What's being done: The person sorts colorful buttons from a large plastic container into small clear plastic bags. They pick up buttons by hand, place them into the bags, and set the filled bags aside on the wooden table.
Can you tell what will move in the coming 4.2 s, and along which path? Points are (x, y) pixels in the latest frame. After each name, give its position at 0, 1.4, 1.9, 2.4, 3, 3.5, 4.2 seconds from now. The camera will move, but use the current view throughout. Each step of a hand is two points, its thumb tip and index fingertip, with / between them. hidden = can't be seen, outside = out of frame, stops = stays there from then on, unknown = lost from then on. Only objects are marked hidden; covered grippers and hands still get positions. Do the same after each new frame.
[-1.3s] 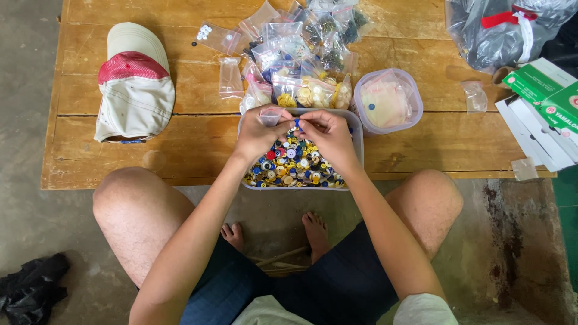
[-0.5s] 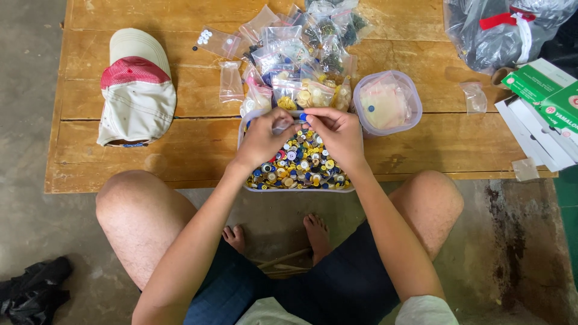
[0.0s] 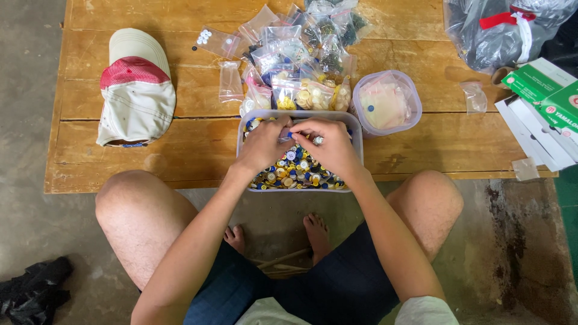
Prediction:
small clear zip bag with blue buttons: (284, 135) (289, 140) (293, 143) (293, 143) (282, 127) (287, 142) (290, 133)
left hand: (292, 144)/(290, 134) (305, 149)/(298, 139) (309, 149)/(296, 140) (308, 152)/(298, 138) (298, 125)/(296, 130) (297, 149)/(289, 128) (301, 146)/(298, 125)
right hand: (298, 135)/(289, 129) (299, 137)/(295, 128) (306, 136)/(293, 126) (299, 136)/(296, 128) (309, 120)/(307, 112) (301, 148)/(301, 136) (305, 132)/(300, 125)

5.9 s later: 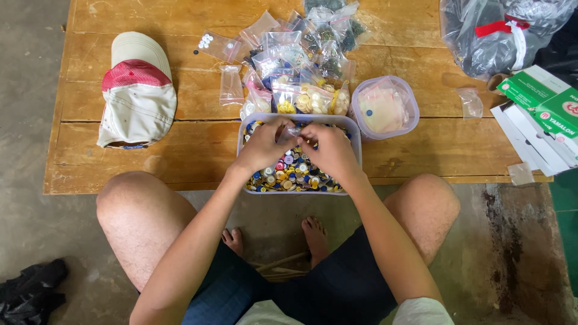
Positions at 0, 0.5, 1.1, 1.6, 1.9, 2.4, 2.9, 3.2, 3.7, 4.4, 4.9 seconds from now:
small clear zip bag with blue buttons: (289, 134) (284, 129) (289, 130) (290, 135) (290, 135) (285, 122) (273, 113) (284, 122) (287, 128) (292, 133) (293, 136)
left hand: (298, 140)/(294, 129) (295, 136)/(291, 120) (296, 142)/(295, 120) (300, 148)/(302, 123) (300, 147)/(303, 121) (297, 132)/(295, 113) (281, 112)/(283, 111) (294, 129)/(288, 118) (297, 134)/(293, 120) (302, 144)/(297, 125) (305, 148)/(299, 128)
right hand: (298, 138)/(299, 135) (307, 130)/(305, 124) (311, 128)/(308, 115) (305, 132)/(305, 126) (302, 134)/(303, 130) (330, 106)/(327, 112) (301, 148)/(303, 131) (302, 148)/(302, 140) (303, 147)/(302, 143) (312, 128)/(309, 122) (312, 130)/(308, 119)

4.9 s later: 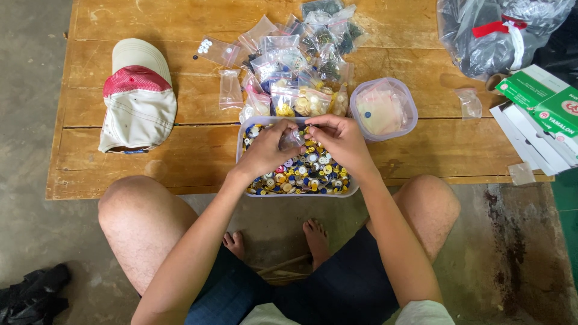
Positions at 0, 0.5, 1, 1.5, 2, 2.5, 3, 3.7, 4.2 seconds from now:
small clear zip bag with blue buttons: (292, 139) (295, 139) (285, 132) (282, 131) (283, 137) (283, 138) (281, 138) (268, 138) (270, 143)
left hand: (304, 151)/(298, 131) (303, 152)/(299, 131) (294, 144)/(291, 123) (289, 139)/(288, 125) (292, 151)/(282, 134) (289, 151)/(283, 136) (287, 149)/(281, 136) (283, 110)/(290, 113) (286, 107)/(289, 122)
right hand: (311, 133)/(306, 122) (316, 137)/(303, 128) (317, 132)/(306, 122) (317, 137)/(313, 134) (304, 143)/(302, 130) (304, 144)/(303, 132) (307, 142)/(302, 137) (309, 144)/(307, 141) (298, 135)/(297, 124)

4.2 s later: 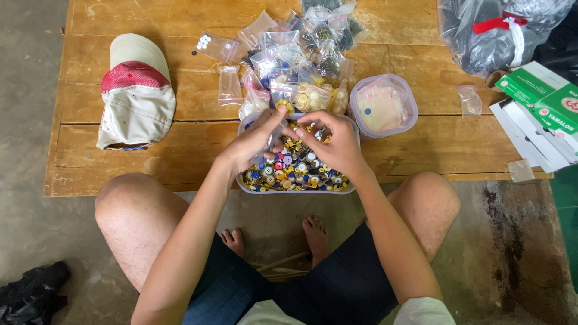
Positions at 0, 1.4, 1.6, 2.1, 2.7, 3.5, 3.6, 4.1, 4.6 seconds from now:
small clear zip bag with blue buttons: (270, 140) (296, 112) (296, 116) (296, 117) (301, 119) (303, 113) (303, 113) (300, 118) (298, 120)
left hand: (287, 103)/(289, 119) (286, 117)/(289, 104) (287, 117)/(290, 107) (287, 116)/(289, 104) (290, 119)/(292, 110) (288, 110)/(286, 93) (291, 114)/(289, 90) (289, 121)/(293, 114) (298, 125)/(301, 119)
right hand: (299, 132)/(298, 121) (303, 132)/(296, 111) (300, 135)/(293, 109) (298, 130)/(295, 112) (298, 130)/(297, 115) (308, 122)/(303, 115) (310, 120)/(305, 113) (307, 120)/(300, 121) (307, 121)/(302, 125)

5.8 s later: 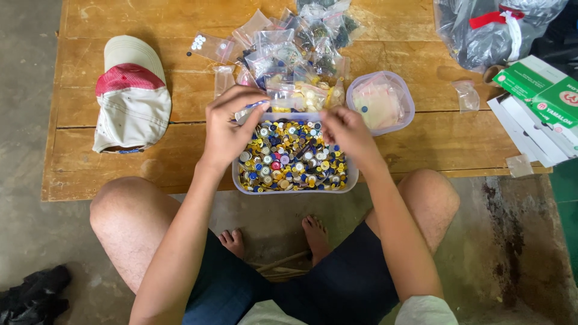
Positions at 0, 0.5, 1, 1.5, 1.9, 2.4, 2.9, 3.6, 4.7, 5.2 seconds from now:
small clear zip bag with blue buttons: (253, 110) (285, 113) (278, 115) (258, 117) (272, 120) (280, 125) (286, 143) (286, 149) (282, 145) (278, 140)
white button: hidden hidden hidden (308, 132) (310, 159) hidden hidden hidden hidden hidden
blue button: hidden hidden hidden hidden hidden hidden hidden (306, 156) (292, 150) (290, 144)
left hand: (265, 104)/(272, 98) (279, 114)/(282, 101) (294, 123)/(285, 100) (239, 84)/(285, 92) (289, 113)/(293, 112) (276, 107)/(291, 127) (294, 157)/(293, 138) (288, 157)/(294, 153) (281, 153)/(285, 145) (283, 149)/(285, 142)
right hand: (321, 114)/(321, 125) (306, 118)/(307, 113) (308, 124)/(305, 117) (313, 136)/(302, 127) (314, 164)/(315, 157) (306, 170)/(302, 158) (300, 154)/(295, 151) (305, 164)/(300, 157) (293, 156)/(291, 149) (293, 148)/(288, 145)

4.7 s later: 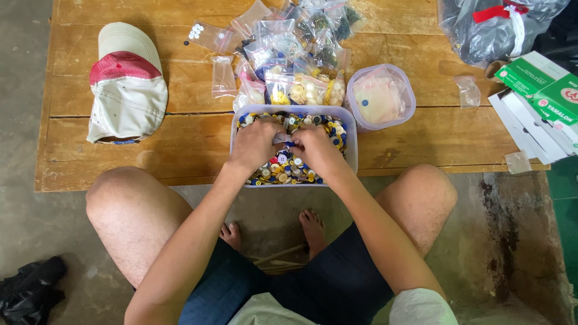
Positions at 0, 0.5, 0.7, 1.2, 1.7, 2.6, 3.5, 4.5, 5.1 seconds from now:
small clear zip bag with blue buttons: (281, 138) (277, 133) (275, 131) (267, 122) (268, 120) (282, 132) (273, 134) (273, 127) (266, 118)
blue button: (291, 144) (289, 137) (287, 137) (289, 127) (301, 112) (296, 118) hidden hidden hidden
blue button: hidden hidden hidden hidden hidden hidden hidden (293, 134) (291, 117)
left hand: (279, 146)/(284, 139) (282, 142)/(284, 135) (281, 138)/(282, 132) (288, 130)/(290, 123) (286, 126)/(287, 121) (303, 145)/(290, 131) (287, 108)/(289, 117) (291, 129)/(291, 123) (289, 119)/(288, 111)
right hand: (292, 150)/(290, 143) (292, 141)/(287, 138) (296, 138)/(286, 135) (290, 132)/(289, 126) (303, 119)/(300, 110) (298, 118)/(297, 110) (307, 129)/(297, 124) (294, 136)/(292, 131) (298, 122)/(296, 115)

